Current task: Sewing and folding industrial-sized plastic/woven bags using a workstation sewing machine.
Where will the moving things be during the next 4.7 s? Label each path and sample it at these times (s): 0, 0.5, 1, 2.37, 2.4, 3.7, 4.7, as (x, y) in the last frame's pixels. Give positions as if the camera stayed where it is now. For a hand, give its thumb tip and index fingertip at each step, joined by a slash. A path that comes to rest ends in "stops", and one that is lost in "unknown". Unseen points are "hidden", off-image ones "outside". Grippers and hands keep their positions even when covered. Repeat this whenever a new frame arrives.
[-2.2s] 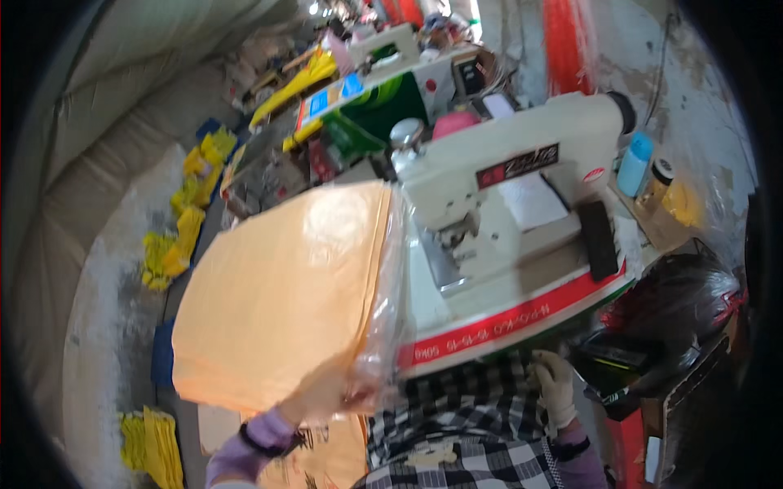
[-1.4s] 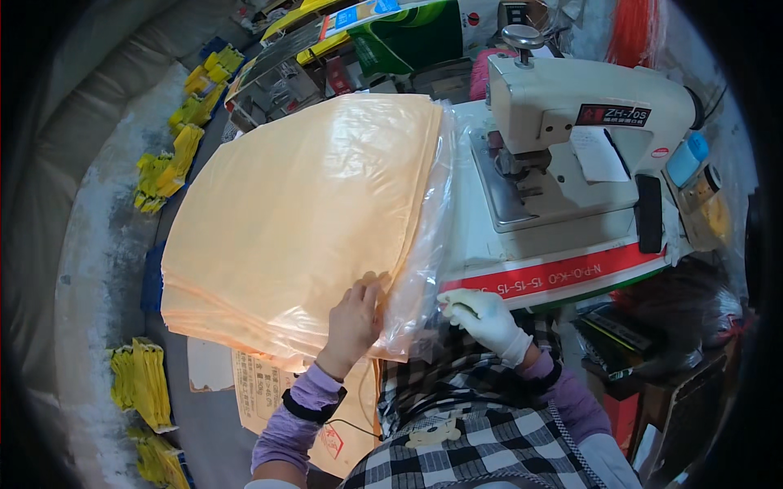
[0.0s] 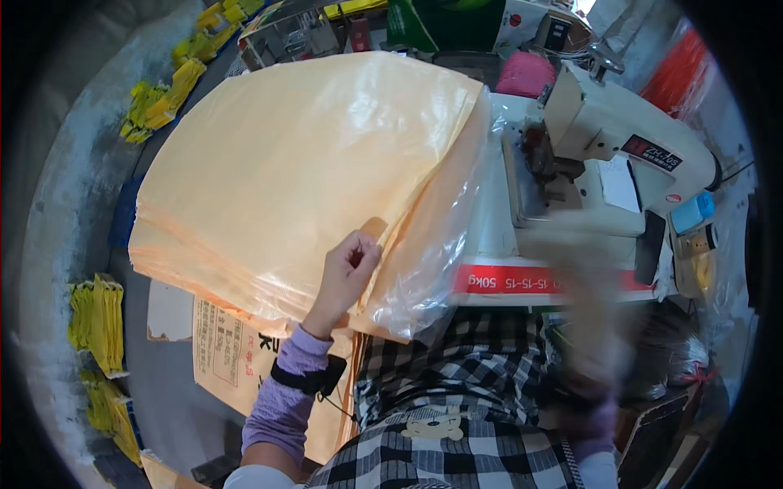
peach woven bag with clear plastic liner: (312, 183) (335, 159) (339, 168) (285, 163) (285, 162) (355, 164) (407, 193)
left hand: (380, 249)/(377, 256) (414, 219)/(424, 196) (425, 209)/(429, 181) (323, 205)/(317, 231) (325, 209)/(320, 233) (378, 288)/(392, 275) (380, 316)/(401, 311)
right hand: (555, 271)/(561, 240) (418, 233)/(419, 259) (439, 204)/(441, 225) (365, 195)/(356, 171) (360, 197)/(353, 174) (444, 287)/(446, 277) (463, 329)/(469, 310)

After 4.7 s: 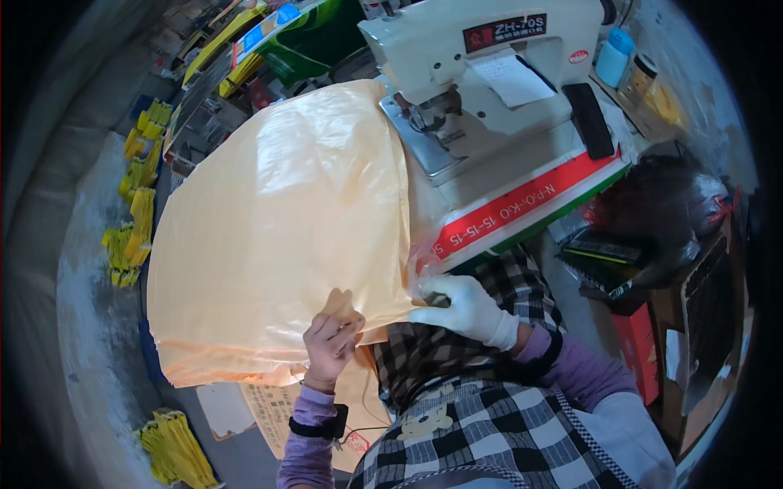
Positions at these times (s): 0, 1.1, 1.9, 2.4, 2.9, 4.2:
peach woven bag with clear plastic liner: (288, 232) (293, 228) (285, 232) (275, 237) (268, 270) (249, 326)
left hand: (354, 332)/(364, 320) (411, 301)/(392, 275) (401, 290)/(376, 259) (360, 321)/(362, 330) (298, 446)/(301, 432) (101, 352)/(106, 351)
right hand: (418, 310)/(417, 290) (430, 306)/(444, 295) (414, 298)/(414, 293) (386, 371)/(372, 358) (394, 167)/(397, 156) (381, 422)/(359, 414)

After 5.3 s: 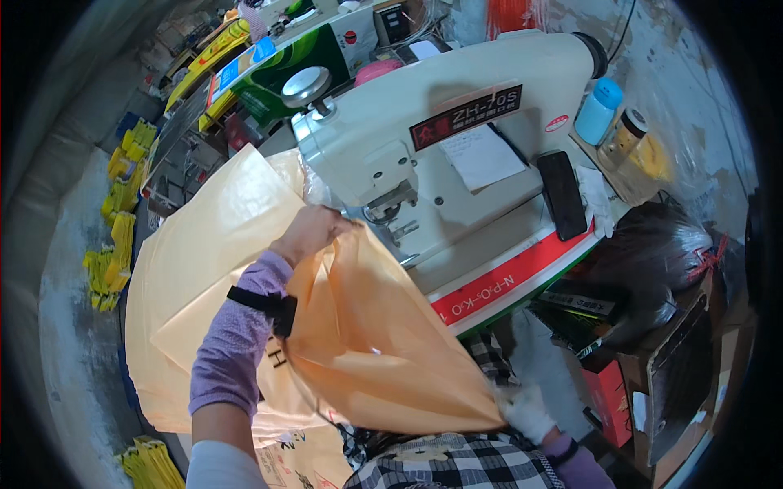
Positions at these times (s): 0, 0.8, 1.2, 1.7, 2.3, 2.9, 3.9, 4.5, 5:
peach woven bag with clear plastic liner: (312, 324) (256, 320) (275, 344) (295, 338) (252, 272) (258, 307) (259, 321) (257, 307) (252, 308)
left hand: (340, 228)/(357, 226) (361, 456)/(363, 453) (404, 442)/(420, 422) (434, 461)/(433, 448) (280, 295)/(270, 287) (462, 380)/(459, 363) (393, 334)/(399, 322) (386, 293)/(384, 311) (369, 318)/(370, 298)
right hand: (499, 393)/(490, 382) (388, 327)/(382, 305) (406, 371)/(415, 331) (438, 418)/(439, 375) (384, 289)/(392, 253) (402, 323)/(383, 310) (424, 361)/(419, 349) (397, 296)/(376, 308) (389, 325)/(411, 276)

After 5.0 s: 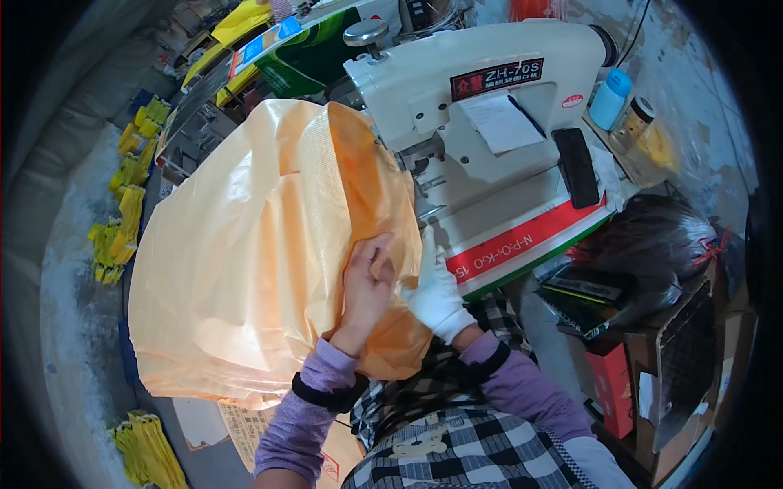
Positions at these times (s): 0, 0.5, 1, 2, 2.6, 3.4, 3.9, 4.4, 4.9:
peach woven bag with clear plastic liner: (275, 251) (275, 258) (280, 258) (280, 221) (317, 211) (269, 248) (275, 274) (289, 263) (291, 280)
left hand: (394, 266)/(396, 245) (407, 310)/(409, 302) (427, 329)/(430, 318) (381, 407)/(388, 395) (197, 146)/(195, 97) (119, 278)/(118, 265) (373, 245)/(369, 220) (409, 254)/(407, 243) (430, 288)/(423, 264)
right hand: (412, 276)/(436, 226) (431, 264)/(438, 274) (428, 267)/(435, 259) (427, 304)/(410, 288) (440, 376)/(431, 365) (413, 396)/(401, 389) (424, 414)/(437, 404) (427, 396)/(425, 379) (441, 256)/(443, 222)

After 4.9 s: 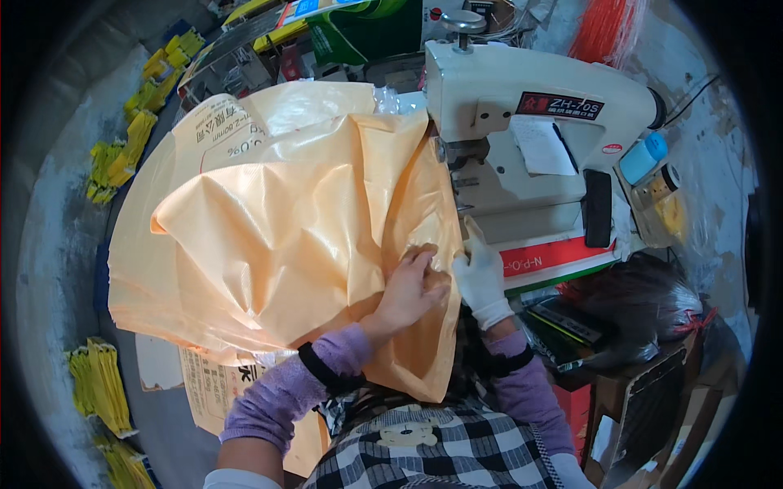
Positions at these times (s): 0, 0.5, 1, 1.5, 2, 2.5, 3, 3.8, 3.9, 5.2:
peach woven bag with clear plastic liner: (300, 238) (298, 235) (295, 242) (295, 236) (309, 231) (313, 163) (280, 223) (310, 217) (304, 215) (268, 213)
left hand: (436, 282)/(436, 257) (436, 289)/(441, 277) (444, 312)/(455, 302) (436, 237)/(438, 217) (426, 298)/(442, 282) (363, 180)/(335, 184) (387, 436)/(379, 428) (414, 306)/(402, 286) (418, 283)/(398, 259) (111, 180)/(115, 172)
right hand: (457, 254)/(466, 223) (436, 258)/(427, 253) (451, 267)/(468, 231) (448, 286)/(460, 240) (453, 291)/(461, 248) (449, 235)/(452, 193) (378, 313)/(372, 304) (427, 379)/(428, 375) (437, 372)/(435, 372) (359, 413)/(346, 388)

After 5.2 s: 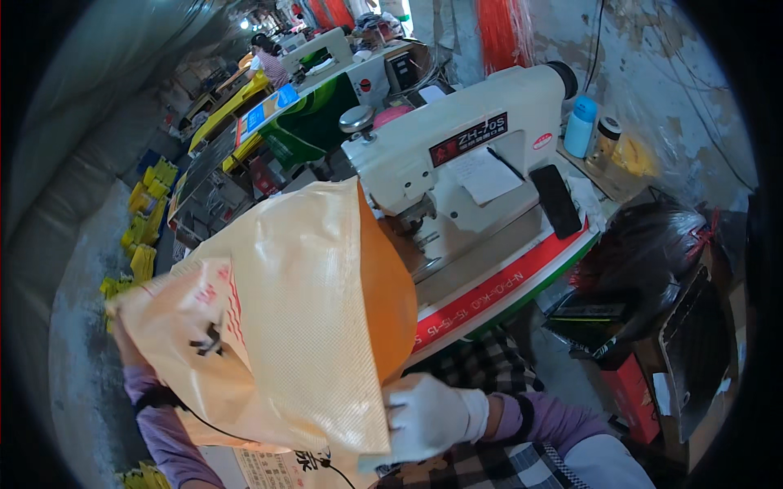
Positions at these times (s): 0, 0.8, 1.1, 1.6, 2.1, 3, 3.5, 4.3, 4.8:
peach woven bag with clear plastic liner: (275, 318) (243, 388) (235, 399) (250, 371) (265, 378) outside (309, 482) (279, 479) (279, 479)
left hand: (137, 312)/(137, 305) (195, 465)/(182, 462) (192, 389)/(182, 372) (283, 351)/(267, 321) (285, 447)/(261, 440) outside outside (341, 429)/(330, 418) (341, 354)/(345, 356)
right hand: (378, 450)/(361, 432) (309, 293)/(309, 245) (280, 309)/(278, 298) (348, 301)/(334, 281) (365, 301)/(351, 298) (333, 461)/(322, 449) (364, 421)/(350, 417) (396, 474)/(386, 473) (346, 367)/(348, 344)

